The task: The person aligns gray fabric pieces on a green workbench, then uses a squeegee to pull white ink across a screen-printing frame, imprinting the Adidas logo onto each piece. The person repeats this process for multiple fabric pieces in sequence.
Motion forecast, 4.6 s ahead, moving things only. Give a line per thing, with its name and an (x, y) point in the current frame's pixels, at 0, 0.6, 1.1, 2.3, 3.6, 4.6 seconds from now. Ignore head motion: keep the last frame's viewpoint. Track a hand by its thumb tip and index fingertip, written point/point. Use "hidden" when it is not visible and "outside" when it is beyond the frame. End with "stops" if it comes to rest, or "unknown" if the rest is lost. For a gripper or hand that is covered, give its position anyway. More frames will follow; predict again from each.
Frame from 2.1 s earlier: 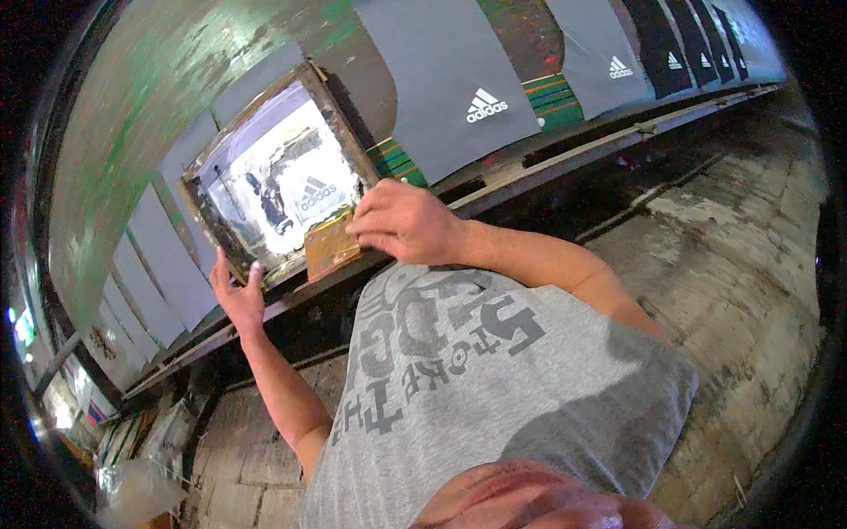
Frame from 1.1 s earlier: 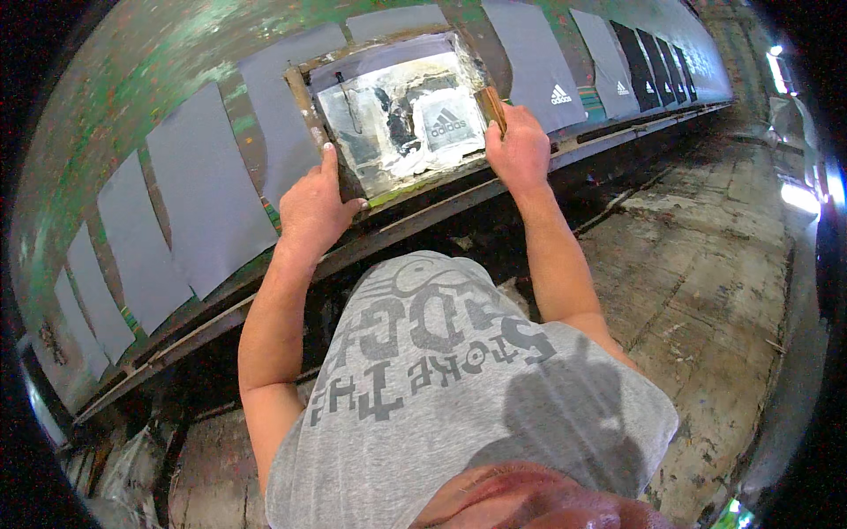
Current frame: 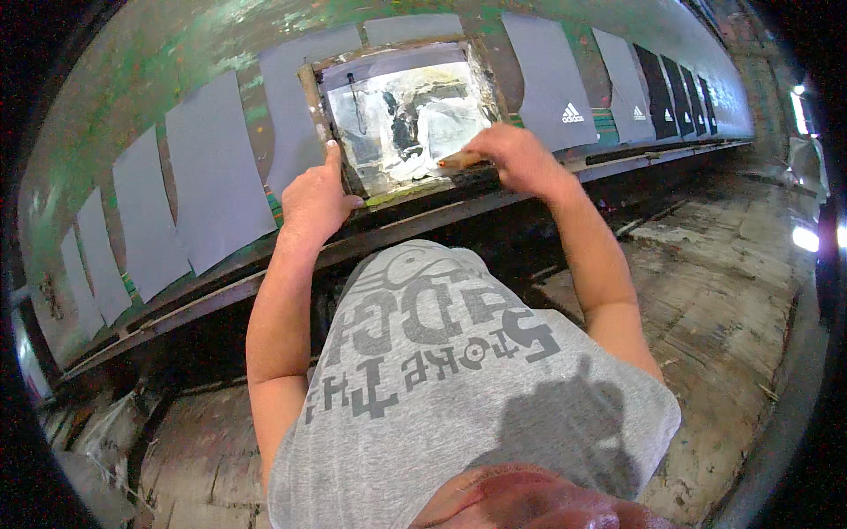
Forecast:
wooden squeegee: (461, 160) (454, 144) (458, 152) (448, 112) (463, 176) (463, 176)
left hand: (352, 204)/(329, 147) (342, 207)/(320, 147) (341, 212)/(318, 147) (339, 208)/(317, 145) (170, 329)/(168, 322) (140, 322)/(138, 314)
right hand: (496, 156)/(468, 144) (483, 141)/(461, 134) (483, 146)/(462, 143) (473, 116)/(454, 108) (313, 255)/(293, 260) (152, 386)/(120, 381)

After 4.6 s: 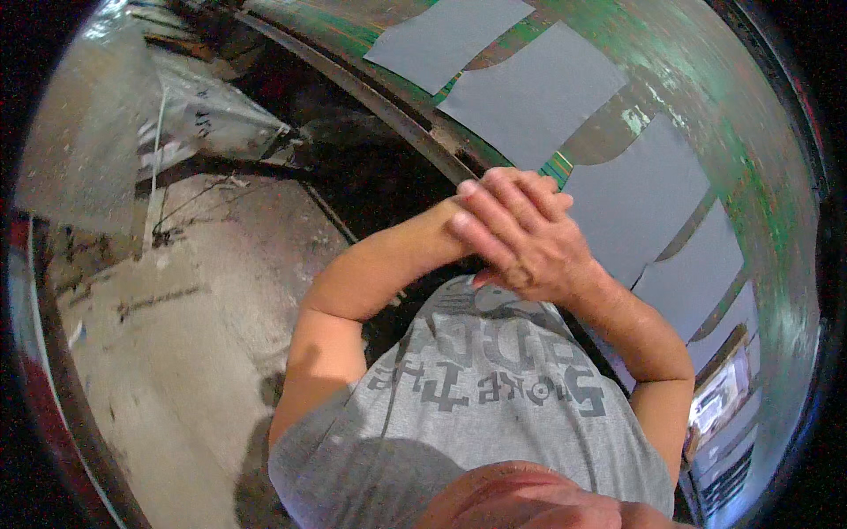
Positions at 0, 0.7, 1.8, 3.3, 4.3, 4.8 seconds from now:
gray fabric piece: (447, 38) (447, 38) (442, 30) (411, 21) (413, 18) (413, 13)
gray fabric piece: (532, 95) (532, 95) (532, 95) (532, 95) (532, 95) (545, 127)
left hand: (548, 228)/(545, 211) (361, 54)/(355, 58) (395, 55)/(382, 62) (368, 29)/(375, 26) (350, 38)/(363, 14) (421, 74)/(436, 87)
right hand: (476, 283)/(459, 215) (494, 175)/(499, 174) (453, 92)/(438, 92) (423, 54)/(431, 53) (409, 81)/(417, 82) (556, 201)/(563, 217)

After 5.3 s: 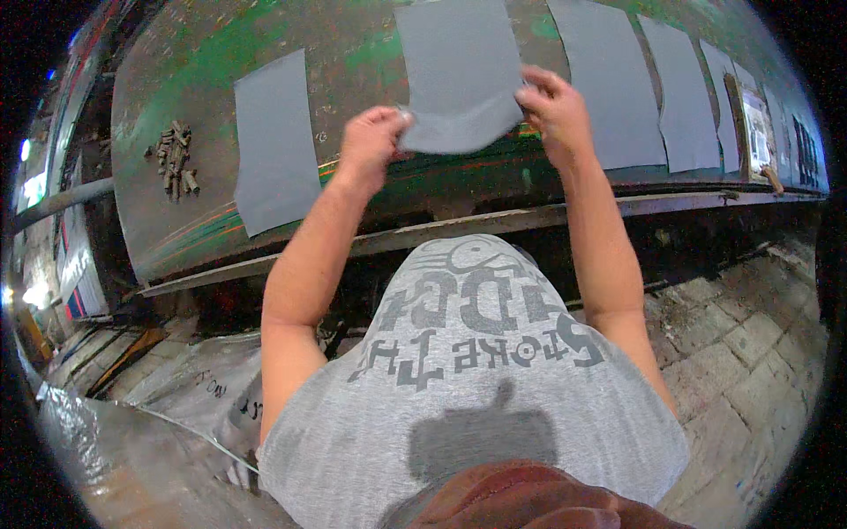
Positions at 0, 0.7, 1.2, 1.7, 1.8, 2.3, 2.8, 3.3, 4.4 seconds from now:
gray fabric piece: (459, 77) (405, 90) (416, 119) (417, 112) (421, 105) stops
gray fabric piece: (611, 82) (611, 82) (611, 82) (611, 82) (611, 82) (604, 94) (622, 90) (589, 26) (557, 104)
left hand: (406, 113)/(407, 116) (336, 128)/(326, 117) (363, 184)/(355, 160) (364, 187)/(346, 154) (358, 183)/(343, 154) (522, 151)/(517, 145) (570, 132)/(559, 140) outside (491, 166)/(484, 131)
right hand: (518, 86)/(516, 80) (467, 112)/(466, 105) (489, 160)/(488, 155) (486, 169)/(490, 165) (508, 154)/(515, 152) (656, 158)/(660, 163) (641, 133)/(639, 132) (677, 40)/(667, 21) (601, 160)/(600, 155)

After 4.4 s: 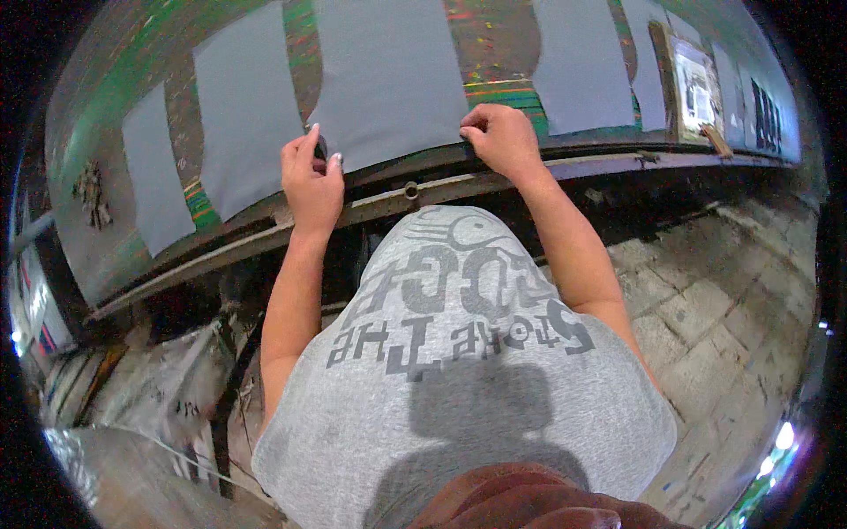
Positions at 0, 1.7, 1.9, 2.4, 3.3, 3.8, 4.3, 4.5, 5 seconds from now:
wooden squeegee: (716, 140) (716, 140) (716, 140) (716, 140) (716, 140) (716, 139) (697, 126) (697, 111) (695, 119)
gray fabric piece: (390, 79) (370, 59) stops
gray fabric piece: (582, 66) (574, 13) (541, 47) (534, 63) (549, 41) (557, 45) stops
left hand: (331, 158)/(315, 126) outside (470, 61)/(446, 43) (467, 114)/(459, 92) (549, 108)/(563, 74) (643, 104)/(642, 76) stops
right hand: (462, 129)/(463, 124) (646, 27)/(642, 19) (588, 73)/(581, 64) (575, 115)/(571, 108) (586, 121)/(586, 112) (726, 136)/(728, 130) (711, 141)/(710, 128) (714, 119)/(710, 107) (712, 127)/(705, 116)

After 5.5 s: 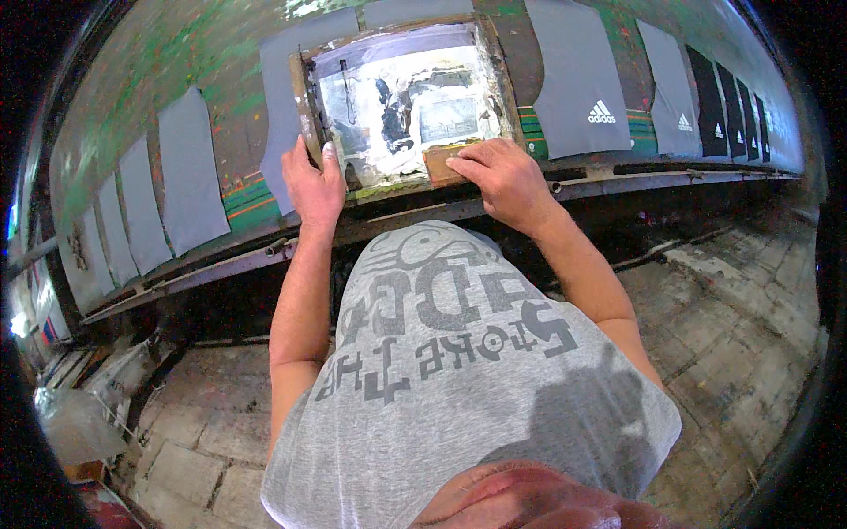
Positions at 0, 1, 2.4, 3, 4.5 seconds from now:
wooden screen-printing frame: (404, 106) (404, 111) (247, 26) (260, 43) (258, 64)
wooden squeegee: (447, 163) (376, 194) stops
gray fabric piece: (279, 106) (279, 106) (279, 106) (279, 106) (276, 81)
gray fabric piece with Adidas logo: (417, 12) hidden (468, 98) (463, 97) (478, 101)
left hand: (330, 150)/(308, 137) (316, 156)/(302, 152) (215, 80)/(208, 91) (244, 50)/(236, 64) (214, 57)/(220, 46)
right hand: (476, 180)/(455, 163) (549, 132)/(538, 118) (551, 160)/(559, 156) (504, 172)/(504, 163) outside

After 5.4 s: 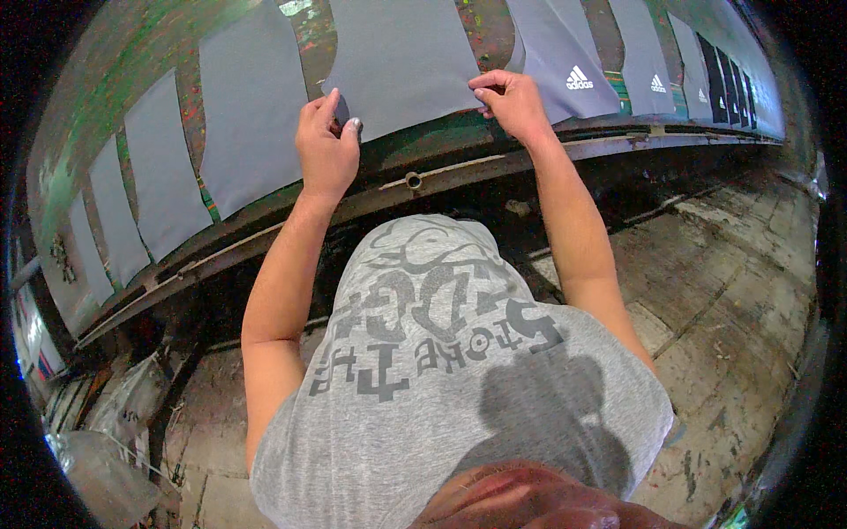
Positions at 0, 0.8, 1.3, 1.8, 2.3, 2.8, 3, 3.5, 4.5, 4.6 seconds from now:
wooden screen-printing frame: outside outside outside outside outside (413, 43) (411, 40) (414, 36) (421, 46) (420, 44)
gray fabric piece: (400, 66) (392, 75) (388, 73) outside stops
left hand: (352, 120)/(337, 90) (357, 138)/(348, 101) (451, 56)/(435, 12) outside outside (323, 119)/(290, 97) (321, 119)/(288, 97) (316, 124)/(289, 103) (303, 128)/(277, 109) (302, 127)/(277, 109)
right hand: (474, 92)/(470, 87) (475, 119)/(475, 114) (509, 133)/(512, 128) (530, 155)/(534, 149) (545, 154)/(549, 147) (538, 93)/(523, 74) (530, 104)/(520, 87) (526, 104)/(519, 86) (505, 111)/(512, 86) (505, 108)/(509, 87)

